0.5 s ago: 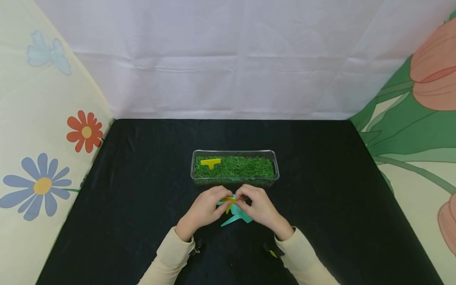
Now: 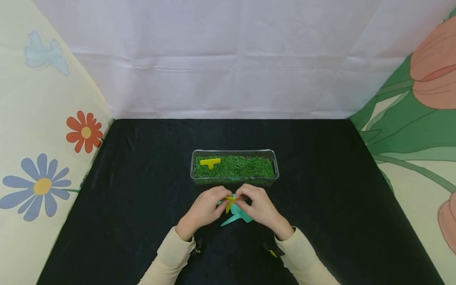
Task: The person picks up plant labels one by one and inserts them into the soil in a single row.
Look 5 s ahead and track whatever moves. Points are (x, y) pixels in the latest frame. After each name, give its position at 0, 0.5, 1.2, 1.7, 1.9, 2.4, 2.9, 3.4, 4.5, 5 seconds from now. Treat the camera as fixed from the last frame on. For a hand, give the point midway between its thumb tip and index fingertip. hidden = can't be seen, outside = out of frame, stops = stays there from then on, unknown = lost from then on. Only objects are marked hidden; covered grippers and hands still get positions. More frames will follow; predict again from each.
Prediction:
yellow plant label: (230, 201) (231, 201) (231, 202) (230, 202) (229, 202) (229, 200) (230, 197) (228, 188) (232, 172) (232, 169)
left hand: (241, 200) (241, 200) (240, 200) (239, 200) (239, 200) (239, 199) (239, 195) (238, 185) (241, 171) (241, 167)

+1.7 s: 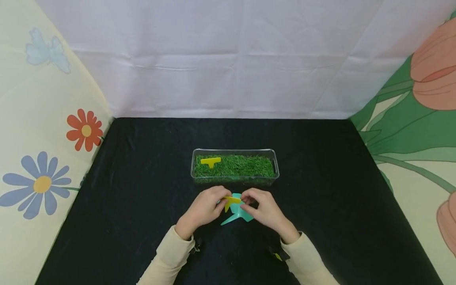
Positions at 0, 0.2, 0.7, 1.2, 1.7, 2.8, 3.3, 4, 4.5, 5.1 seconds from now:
yellow plant label: (230, 201) (230, 201) (230, 199) (230, 196) (229, 187) (233, 171) (233, 168) (232, 161) (229, 157) (227, 158)
left hand: (240, 199) (239, 199) (240, 198) (240, 194) (239, 185) (242, 170) (242, 166) (240, 159) (237, 155) (236, 157)

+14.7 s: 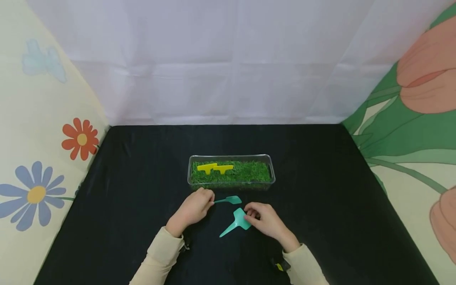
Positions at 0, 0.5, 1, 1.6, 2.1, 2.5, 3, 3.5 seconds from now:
right hand: (253, 216) (254, 214) (254, 204) (250, 195) (247, 195) (246, 196) (247, 197) (251, 194)

